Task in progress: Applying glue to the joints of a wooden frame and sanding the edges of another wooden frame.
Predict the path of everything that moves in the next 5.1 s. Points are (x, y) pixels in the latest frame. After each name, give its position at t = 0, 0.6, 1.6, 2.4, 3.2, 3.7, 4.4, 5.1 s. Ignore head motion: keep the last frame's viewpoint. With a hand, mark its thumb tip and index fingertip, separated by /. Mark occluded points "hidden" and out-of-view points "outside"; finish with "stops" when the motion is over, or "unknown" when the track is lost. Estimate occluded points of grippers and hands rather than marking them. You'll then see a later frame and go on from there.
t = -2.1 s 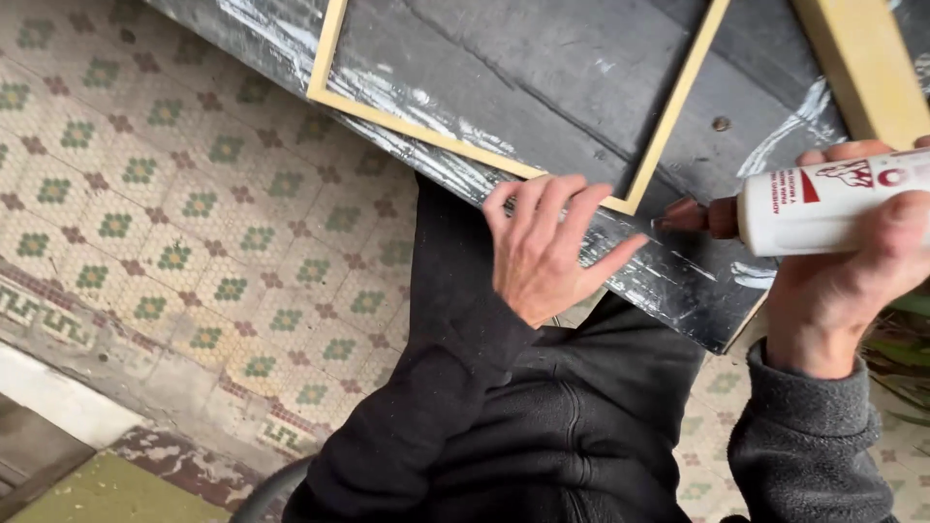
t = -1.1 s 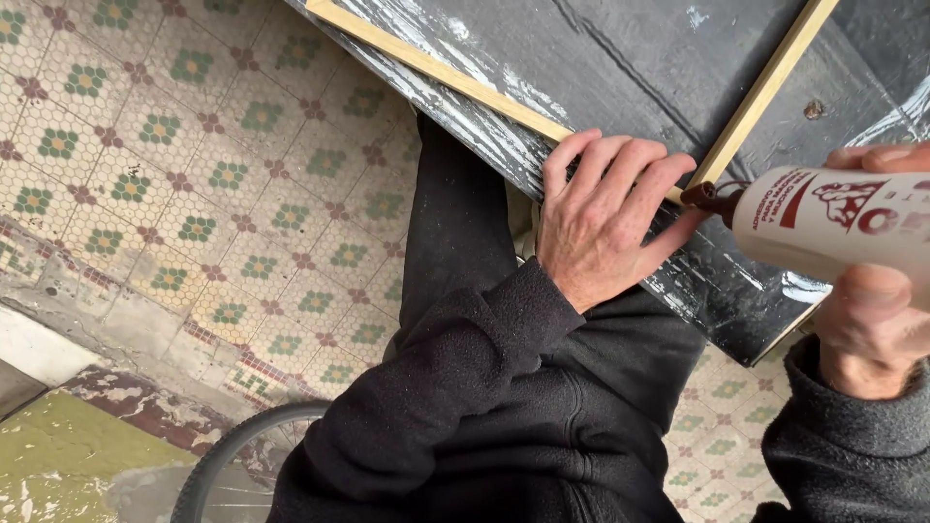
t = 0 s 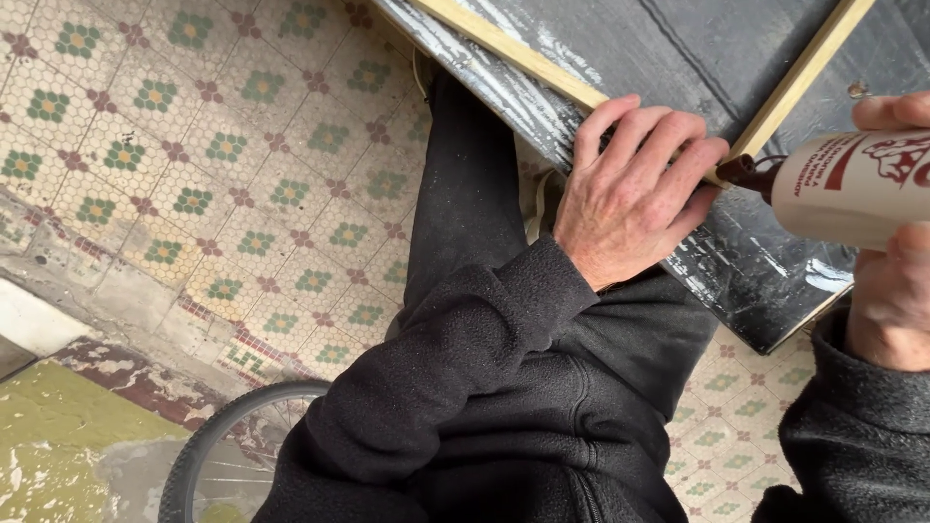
rectangular wooden frame: (639, 44) (644, 56) (668, 40) outside (639, 44) (628, 46) (635, 57) (643, 34)
white glue bottle with brown nozzle: (854, 186) (845, 187) outside outside (848, 222) (832, 223) (823, 224) (869, 315)
left hand: (707, 190)/(720, 144) (706, 186)/(719, 147) (703, 264)/(733, 164) (716, 156)/(794, 73) (700, 226)/(653, 106) (686, 221)/(652, 104) (658, 210)/(668, 129) (676, 291)/(693, 196)
right hand: (885, 215)/(900, 139) (868, 210)/(886, 136) outside outside outside/(868, 192) (929, 291)/(854, 183) (860, 262)/(841, 181) outside/(892, 280)

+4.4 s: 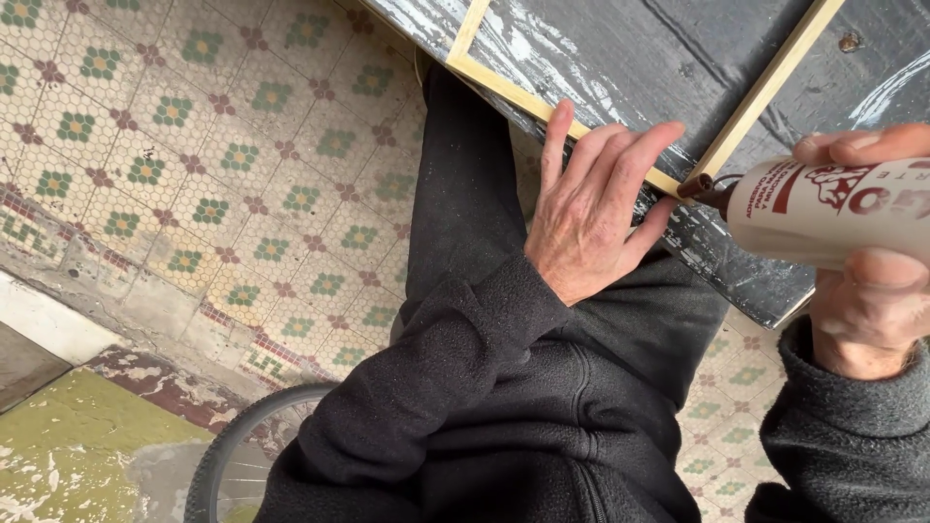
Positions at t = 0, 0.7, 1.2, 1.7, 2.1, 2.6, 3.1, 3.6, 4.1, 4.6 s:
rectangular wooden frame: (632, 55) (620, 35) outside outside (608, 13) (601, 31) (615, 37) (612, 38) (598, 5) outside
white glue bottle with brown nozzle: (828, 212) (884, 298) (919, 320) outside outside (875, 202) (876, 194) (864, 204) (914, 292) (891, 317)
left hand: (665, 202)/(670, 123) (686, 281)/(698, 188) (756, 101)/outside (490, 62)/outside (751, 215)/(731, 80) (740, 200)/(733, 78) (722, 198)/(737, 91) (705, 192)/(731, 97) (709, 265)/(734, 164) (716, 321)/(728, 234)
right hand: (865, 249)/(846, 167) outside/(907, 262) outside outside outside outside/(913, 171) outside/(886, 150) (913, 244)/(875, 171) outside outside/(911, 291)

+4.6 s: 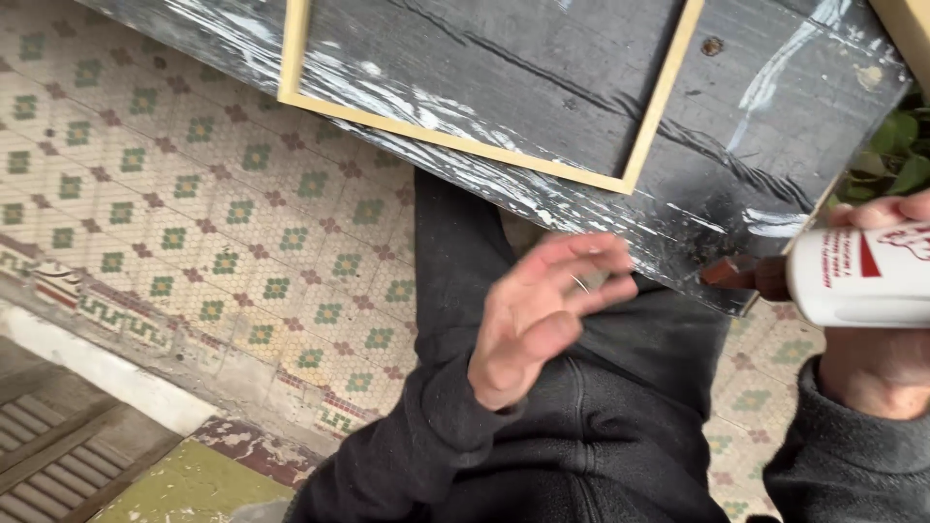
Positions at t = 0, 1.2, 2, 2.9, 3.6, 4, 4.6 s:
white glue bottle with brown nozzle: (857, 276) (839, 123) (805, 91) (827, 93) (785, 139) (807, 133) (882, 212)
left hand: (626, 311)/(607, 231) (632, 284)/(601, 192) (502, 309)/(549, 244) (565, 307)/(580, 272) (686, 338)/(664, 230) (587, 333)/(599, 266) (547, 315)/(542, 333)
right hand: outside/(883, 243) outside/(772, 131) outside/(750, 67) outside/(762, 75) (852, 107)/(780, 90) (892, 142)/(774, 100) outside/(890, 143)

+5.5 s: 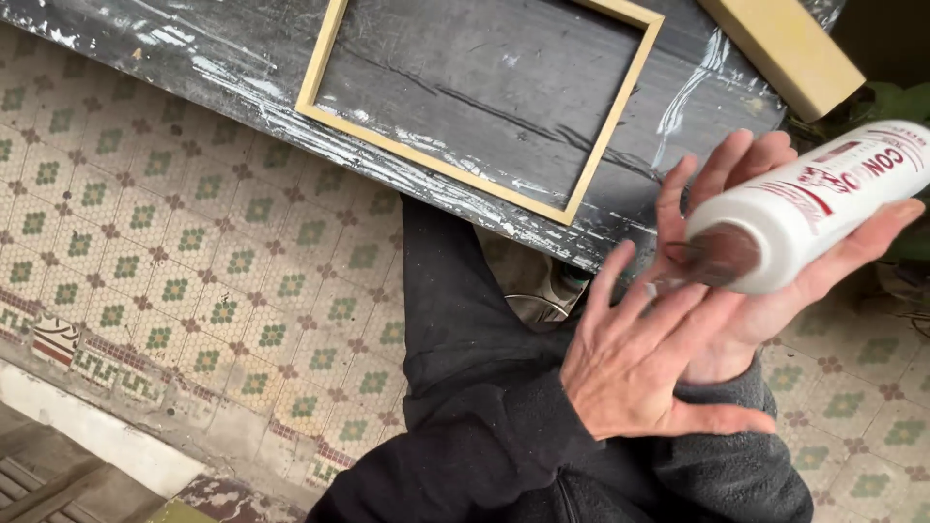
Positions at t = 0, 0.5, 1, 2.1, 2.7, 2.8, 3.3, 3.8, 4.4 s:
rectangular wooden frame: (480, 84) (480, 84) (484, 85) (440, 142) (460, 144) (462, 147) (467, 148) (455, 145) (474, 117)
white glue bottle with brown nozzle: (814, 200) (841, 233) (870, 271) (638, 177) (616, 183) (616, 184) (610, 192) (778, 236) (820, 309)
left hand: (758, 435)/(719, 286) (693, 500)/(667, 353) (614, 172)/(612, 133) (573, 211)/(513, 160) (559, 219)/(525, 162) (557, 216)/(524, 161) (559, 215)/(530, 165) (575, 260)/(548, 205) (508, 293)/(542, 264)
right hand: (924, 227)/(764, 176) outside/(814, 210) outside/(924, 211) (699, 210)/(659, 133) (632, 210)/(625, 146) (628, 199)/(622, 136) (621, 223)/(618, 155) (830, 223)/(800, 192) (862, 309)/(831, 285)

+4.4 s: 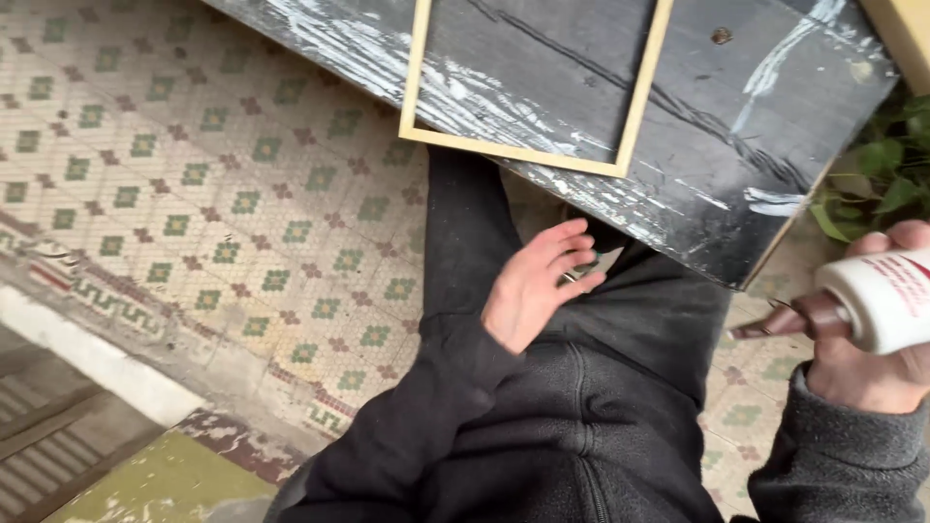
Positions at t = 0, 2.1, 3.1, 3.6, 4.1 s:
rectangular wooden frame: (535, 55) (389, 167) (272, 243) (277, 319) (256, 304)
white glue bottle with brown nozzle: (879, 299) (814, 206) hidden hidden (854, 188)
left hand: (549, 250)/(581, 228) (617, 312)/(621, 296) (584, 309)/(619, 289) (580, 326)/(618, 297) (564, 314)/(599, 295)
right hand: (929, 301)/(894, 274) (926, 185)/(884, 153) unknown

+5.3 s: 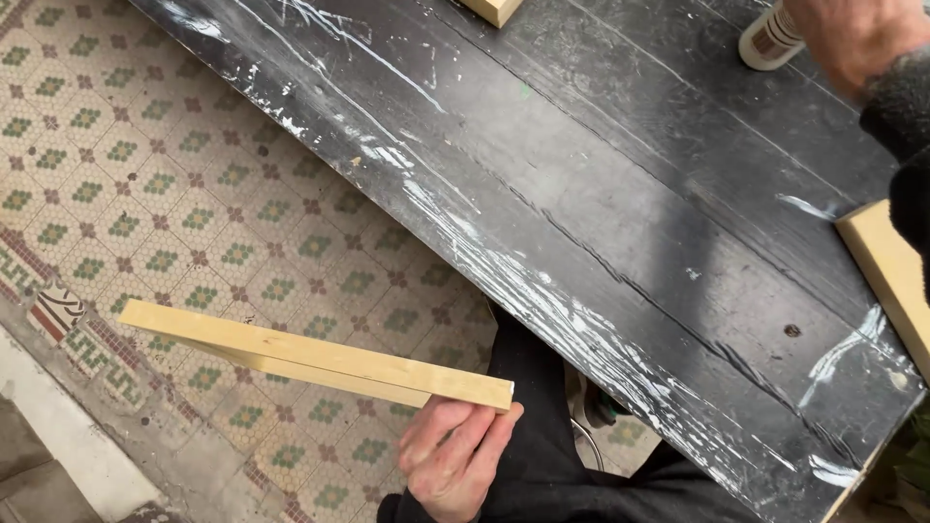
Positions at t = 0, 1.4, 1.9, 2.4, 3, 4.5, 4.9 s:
rectangular wooden frame: (312, 363) (470, 461) (472, 452) (464, 442) (465, 441) outside outside
left hand: (518, 405)/(494, 395) outside outside outside outside outside outside/(560, 516)
right hand: (806, 13)/outside outside outside/(662, 504) outside/(680, 516) outside outside outside/(696, 510)

